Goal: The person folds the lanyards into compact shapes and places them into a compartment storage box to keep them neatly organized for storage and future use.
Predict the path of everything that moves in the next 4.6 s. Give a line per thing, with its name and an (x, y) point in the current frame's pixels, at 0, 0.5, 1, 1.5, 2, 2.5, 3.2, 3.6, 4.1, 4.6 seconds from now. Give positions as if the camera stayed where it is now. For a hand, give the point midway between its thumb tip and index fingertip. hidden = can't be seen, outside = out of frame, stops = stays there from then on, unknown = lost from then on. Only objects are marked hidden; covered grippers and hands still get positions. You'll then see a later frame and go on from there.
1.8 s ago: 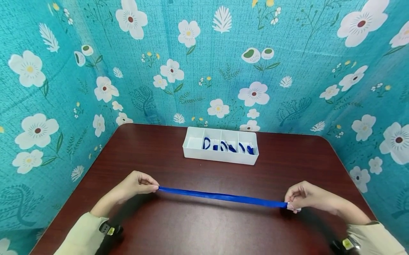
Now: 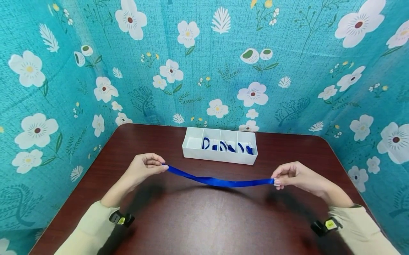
blue lanyard with white clip: (220, 183) (219, 182) (218, 180) (217, 178) (214, 176) (212, 176) (213, 164) stops
left hand: (169, 165) (174, 162) (179, 157) (188, 155) (199, 152) (208, 150) (217, 150) (219, 149) stops
right hand: (279, 181) (271, 175) (263, 169) (253, 162) (240, 155) (230, 151) (222, 150) (221, 149) stops

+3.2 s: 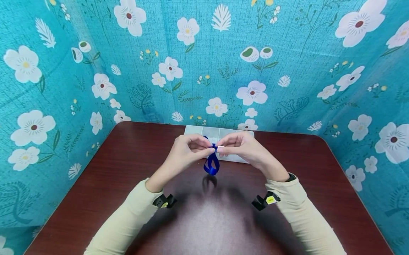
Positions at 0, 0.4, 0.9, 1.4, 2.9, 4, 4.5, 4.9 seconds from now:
blue lanyard with white clip: (212, 163) (212, 162) (214, 160) (213, 161) (215, 159) (227, 150) stops
left hand: (216, 149) (219, 148) (220, 147) (221, 147) (217, 168) (206, 168) (198, 158) (196, 154)
right hand: (221, 149) (220, 148) (220, 146) (221, 145) (229, 145) (255, 138) (263, 141) (263, 145)

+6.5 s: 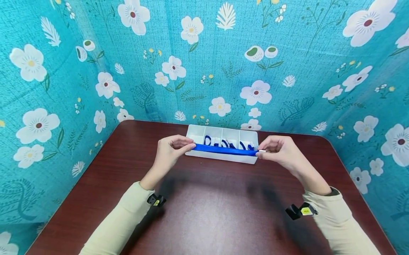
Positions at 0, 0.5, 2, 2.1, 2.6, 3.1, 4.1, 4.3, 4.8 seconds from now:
blue lanyard with white clip: (226, 150) (224, 149) (220, 149) (219, 149) (218, 150) (218, 149) (220, 145) stops
left hand: (197, 144) (197, 141) (208, 142) (208, 143) (212, 144) (218, 144) (222, 144) stops
right hand: (261, 152) (257, 153) (238, 150) (237, 150) (229, 149) (223, 149) stops

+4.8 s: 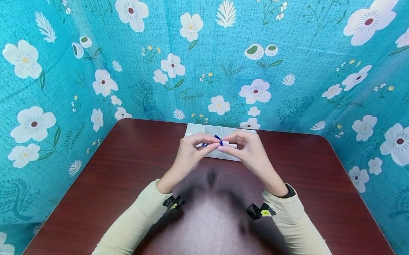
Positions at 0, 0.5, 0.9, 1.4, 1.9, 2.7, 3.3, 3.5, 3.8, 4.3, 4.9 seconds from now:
left hand: (223, 144) (225, 148) (225, 149) (221, 148) (217, 152) (211, 152) (212, 154) (212, 151) (211, 149) (210, 146) (211, 144)
right hand: (223, 145) (225, 148) (230, 147) (236, 146) (240, 144) (243, 146) (242, 147) (240, 147) (240, 147) (237, 146) (234, 146)

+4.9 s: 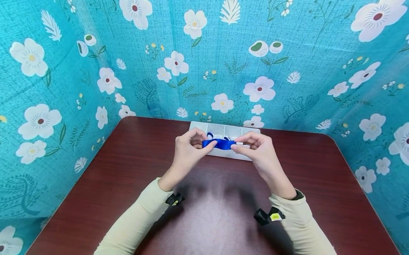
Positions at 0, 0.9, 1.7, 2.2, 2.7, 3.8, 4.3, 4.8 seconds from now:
blue lanyard with white clip: (221, 144) (220, 140) (226, 135) (224, 136) (225, 139) (225, 143) stops
left hand: (214, 142) (221, 140) (225, 136) (223, 135) (226, 139) (227, 140) stops
right hand: (237, 144) (230, 142) (230, 140) (229, 140) (227, 143) (232, 147) (234, 146) (236, 142)

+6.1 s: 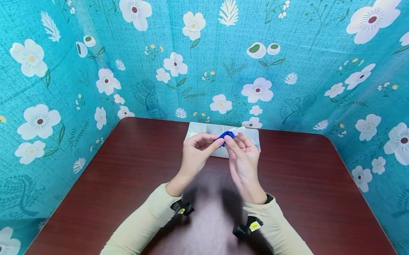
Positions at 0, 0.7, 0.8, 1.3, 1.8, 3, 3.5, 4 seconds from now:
blue lanyard with white clip: (226, 136) (226, 137) (226, 137) (225, 138) (223, 137) (212, 131) (209, 130) (203, 128)
left hand: (224, 139) (211, 130) (206, 128) (193, 125) (192, 126) (191, 129) stops
right hand: (234, 136) (236, 133) (236, 134) (235, 135) (234, 133) (220, 127) (216, 125) (209, 123)

